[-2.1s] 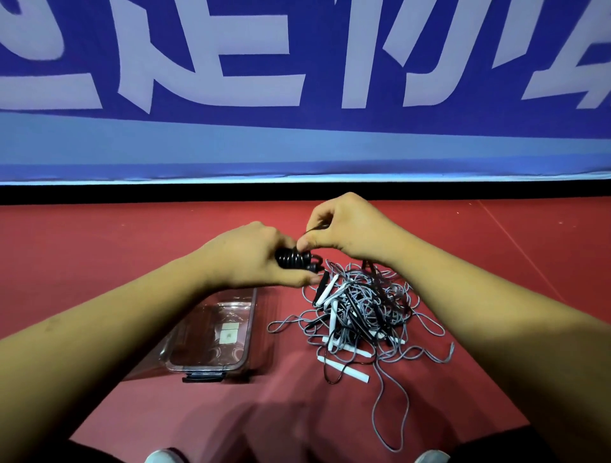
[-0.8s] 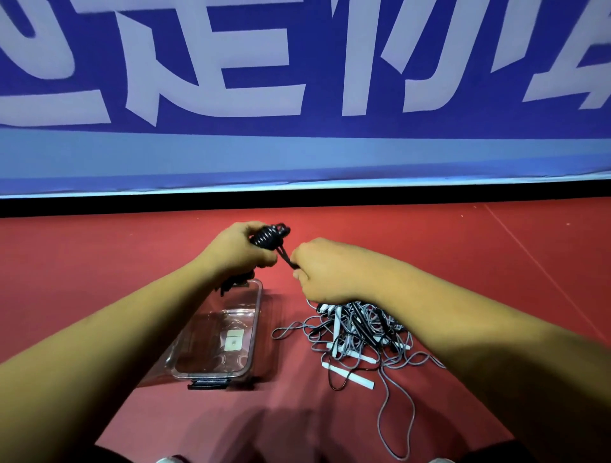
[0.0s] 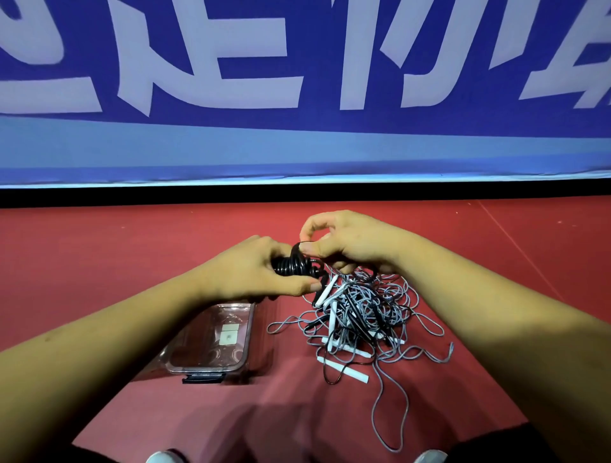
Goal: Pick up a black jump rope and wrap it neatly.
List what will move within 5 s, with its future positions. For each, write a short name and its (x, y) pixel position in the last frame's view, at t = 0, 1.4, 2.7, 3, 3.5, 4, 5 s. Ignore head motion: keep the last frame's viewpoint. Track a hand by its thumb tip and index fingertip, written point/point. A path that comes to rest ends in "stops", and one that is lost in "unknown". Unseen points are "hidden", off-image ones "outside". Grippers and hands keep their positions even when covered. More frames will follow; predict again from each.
black jump rope, coiled: (289, 266) (267, 275) (272, 246) (268, 262) (276, 249) (253, 290) (265, 299)
left hand: (322, 286)/(296, 287) (285, 289)/(281, 277) (297, 207)/(299, 218) (307, 231)/(306, 238) (304, 200)/(307, 217) (301, 303)/(295, 281) (312, 281)/(295, 274)
right hand: (300, 251)/(306, 252) (295, 267)/(300, 275) (314, 200)/(301, 198) (310, 216)/(300, 218) (310, 189)/(306, 193) (300, 272)/(304, 279) (308, 255)/(314, 261)

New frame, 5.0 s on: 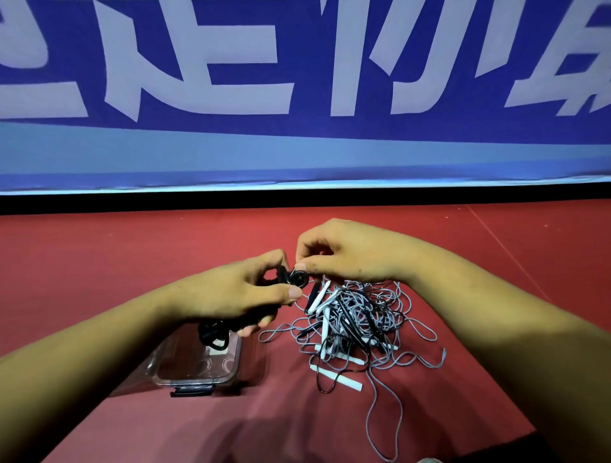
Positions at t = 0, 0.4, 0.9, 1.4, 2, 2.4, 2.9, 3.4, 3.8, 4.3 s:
black jump rope, coiled: (254, 310) (277, 284) (255, 254) (267, 259) (275, 264) (272, 259) (272, 259) (270, 261) (273, 249) (277, 241)
left hand: (302, 291)/(285, 284) (316, 244)/(297, 254) (274, 202)/(285, 216) (284, 208)/(292, 208) (296, 224)/(301, 208) (293, 213)/(290, 201) (291, 212)/(289, 203) (293, 214)/(291, 205) (310, 235)/(303, 210) (306, 241)/(305, 218)
right hand: (299, 264)/(304, 271) (312, 219)/(312, 227) (292, 223)/(284, 252) (301, 209)/(292, 203) (311, 179)/(313, 179) (301, 195)/(300, 178) (308, 189)/(299, 170) (305, 196)/(293, 199) (308, 213)/(310, 213) (304, 220)/(302, 213)

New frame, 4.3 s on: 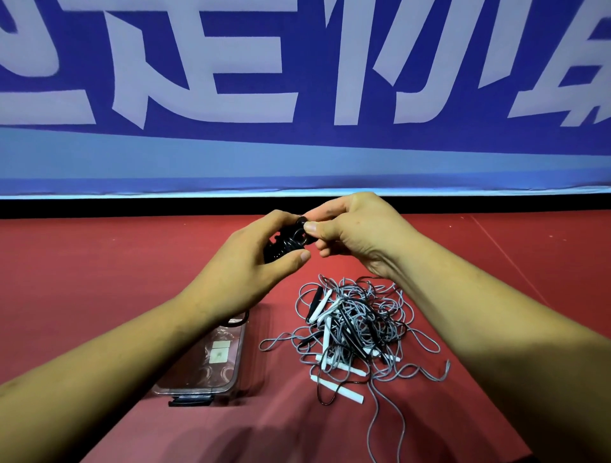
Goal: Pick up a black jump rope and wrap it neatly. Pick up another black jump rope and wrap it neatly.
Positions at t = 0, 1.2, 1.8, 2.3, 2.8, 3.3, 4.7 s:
black jump rope, coiled: (278, 251) (229, 281) (204, 306) (214, 347) (223, 353) stops
black jump rope, loose: hidden hidden hidden hidden hidden (348, 329) (304, 224)
left hand: (307, 252)/(307, 228) (257, 262)/(255, 239) (200, 302)/(195, 300) (200, 346)/(206, 346) (287, 311)/(286, 317) (335, 353)/(327, 347) (321, 254)/(334, 249)
right hand: (306, 230)/(303, 222) (264, 233)/(269, 237) (206, 289)/(214, 284) (210, 333)/(209, 330) (331, 302)/(331, 307) (351, 348)/(350, 335) (308, 127)/(317, 146)

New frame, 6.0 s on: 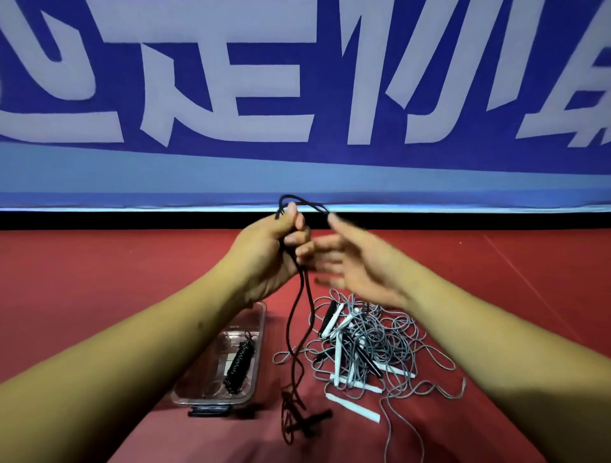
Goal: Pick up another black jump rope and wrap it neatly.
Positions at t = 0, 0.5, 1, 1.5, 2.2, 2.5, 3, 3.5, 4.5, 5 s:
black jump rope, loose: (299, 305) (303, 295) (300, 302) (293, 284) (322, 303) (308, 293) (327, 275) (306, 278) (306, 285) (311, 285)
left hand: (296, 204)/(299, 225) (342, 306)/(342, 330) (307, 226)/(309, 239) (250, 204)/(254, 214) (340, 328)/(329, 339) (327, 277)/(322, 285) (307, 245)/(302, 259) (262, 214)/(250, 224) (278, 250)/(282, 244) (301, 251)/(309, 237)
right hand: (320, 222)/(298, 249) (324, 215)/(329, 225) (317, 257)/(297, 281) (298, 276)/(301, 319) (346, 227)/(347, 236) (362, 249)/(349, 263) (347, 274)/(358, 243) (324, 276)/(321, 295) (306, 287)/(309, 300) (315, 283)/(318, 295)

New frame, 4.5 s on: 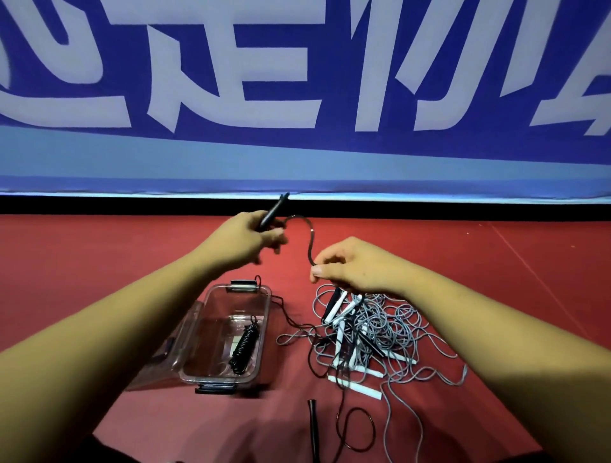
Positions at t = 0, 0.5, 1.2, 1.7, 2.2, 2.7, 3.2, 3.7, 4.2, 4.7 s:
black jump rope, loose: (310, 267) (315, 268) (305, 261) (304, 270) (301, 267) (297, 273) (303, 268) (297, 272) (300, 281) (306, 267)
left hand: (283, 233)/(286, 227) (306, 234)/(313, 220) (254, 242)/(254, 246) (309, 248)/(301, 260) (275, 233)/(279, 237) (267, 218)/(266, 227) (307, 218)/(299, 231) (286, 229)/(290, 229) (267, 228)/(267, 237) (285, 201)/(282, 213)
right hand: (310, 269)/(313, 282) (319, 266)/(321, 278) (354, 269)/(354, 282) (312, 256)/(321, 269) (323, 260)/(321, 275) (345, 277)/(348, 287) (325, 242)/(326, 255) (321, 257)/(315, 270) (354, 264)/(348, 272) (332, 263)/(346, 275)

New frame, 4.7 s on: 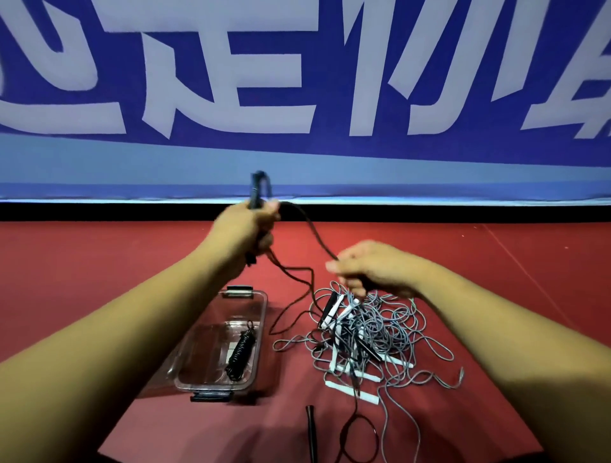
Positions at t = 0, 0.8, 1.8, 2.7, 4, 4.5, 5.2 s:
black jump rope, loose: (301, 272) (293, 281) (290, 290) (285, 269) (297, 276) (284, 292) (303, 291)
left hand: (279, 206)/(275, 218) (253, 237)/(256, 241) (238, 236)/(239, 246) (250, 216)/(251, 224) (305, 224)/(299, 235) (252, 223)/(253, 226) (306, 234)/(303, 242)
right hand: (326, 268)/(340, 280) (328, 278)/(330, 293) (341, 264)/(347, 283) (358, 288)/(363, 298) (315, 240)/(319, 257) (336, 258)/(334, 273) (318, 247)/(324, 265)

